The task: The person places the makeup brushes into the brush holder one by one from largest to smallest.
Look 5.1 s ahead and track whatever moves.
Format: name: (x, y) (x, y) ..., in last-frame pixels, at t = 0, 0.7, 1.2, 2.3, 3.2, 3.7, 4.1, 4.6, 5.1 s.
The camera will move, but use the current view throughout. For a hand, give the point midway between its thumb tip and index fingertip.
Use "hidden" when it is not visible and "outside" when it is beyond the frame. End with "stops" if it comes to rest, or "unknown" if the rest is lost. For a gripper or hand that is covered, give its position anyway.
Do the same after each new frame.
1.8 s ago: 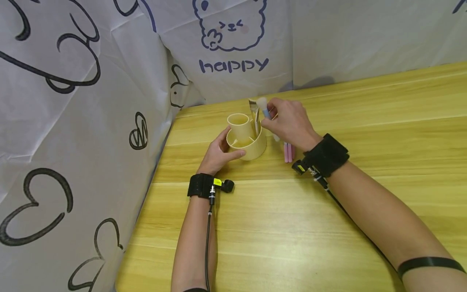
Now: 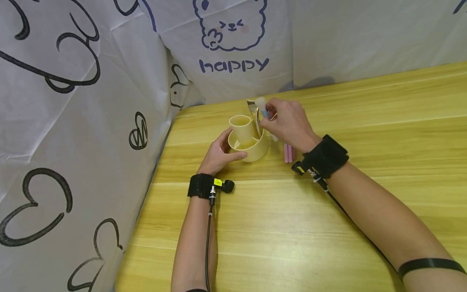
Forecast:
blue makeup brush with white bristles: (266, 114) (263, 114) (262, 113) (262, 112) (260, 111) (260, 111) (259, 110) (257, 110) (255, 111)
right hand: (262, 118) (260, 117) (259, 116) (258, 115) (257, 114) (257, 113) (256, 112) (254, 113) (252, 114)

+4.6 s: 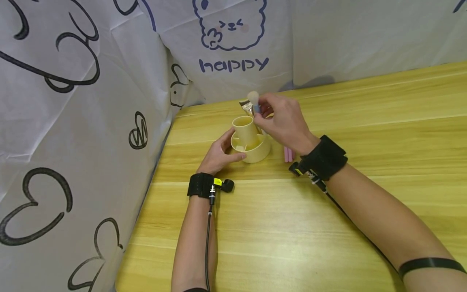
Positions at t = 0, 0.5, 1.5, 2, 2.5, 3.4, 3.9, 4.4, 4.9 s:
blue makeup brush with white bristles: (257, 109) (255, 111) (255, 116) (255, 119) (250, 149) stops
right hand: (254, 112) (251, 114) (252, 120) (251, 120) (254, 114) (262, 115) (266, 119) (272, 131) (278, 137)

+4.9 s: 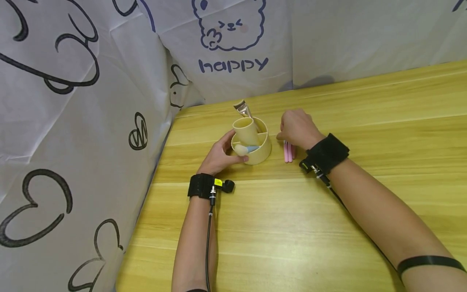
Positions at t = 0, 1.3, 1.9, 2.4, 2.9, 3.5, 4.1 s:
pink makeup brush with pink-tipped bristles: (286, 147) (283, 148) (281, 149) (282, 150) (284, 150) (281, 140) (280, 138)

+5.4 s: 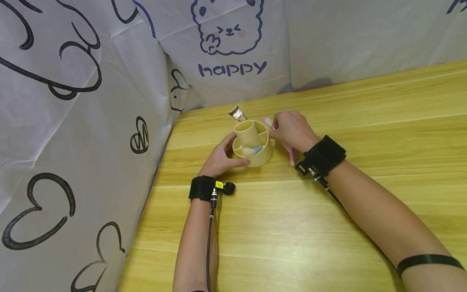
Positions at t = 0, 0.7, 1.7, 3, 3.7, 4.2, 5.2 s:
pink makeup brush with pink-tipped bristles: (278, 136) (278, 135) (278, 135) (277, 129) (274, 123) stops
flat makeup brush with silver ferrule: (243, 119) (242, 120) (241, 121) (239, 122) (238, 123) (236, 124) (235, 125)
right hand: (271, 133) (271, 133) (271, 132) (270, 126) (269, 123) stops

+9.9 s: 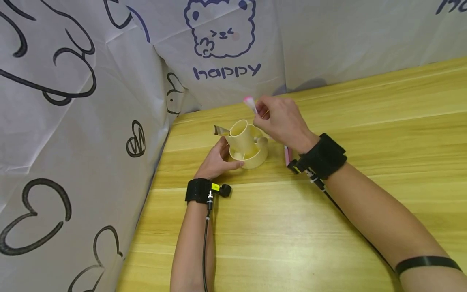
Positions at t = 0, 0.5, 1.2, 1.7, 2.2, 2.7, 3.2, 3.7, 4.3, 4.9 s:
pink makeup brush with pink-tipped bristles: (259, 118) (258, 117) (254, 119) (251, 121) (249, 121) (247, 125) (248, 128) (249, 131) (252, 142) (252, 155)
right hand: (255, 117) (254, 116) (249, 118) (247, 119) (245, 120) (244, 124) (246, 128) (246, 130) (246, 131) (253, 117)

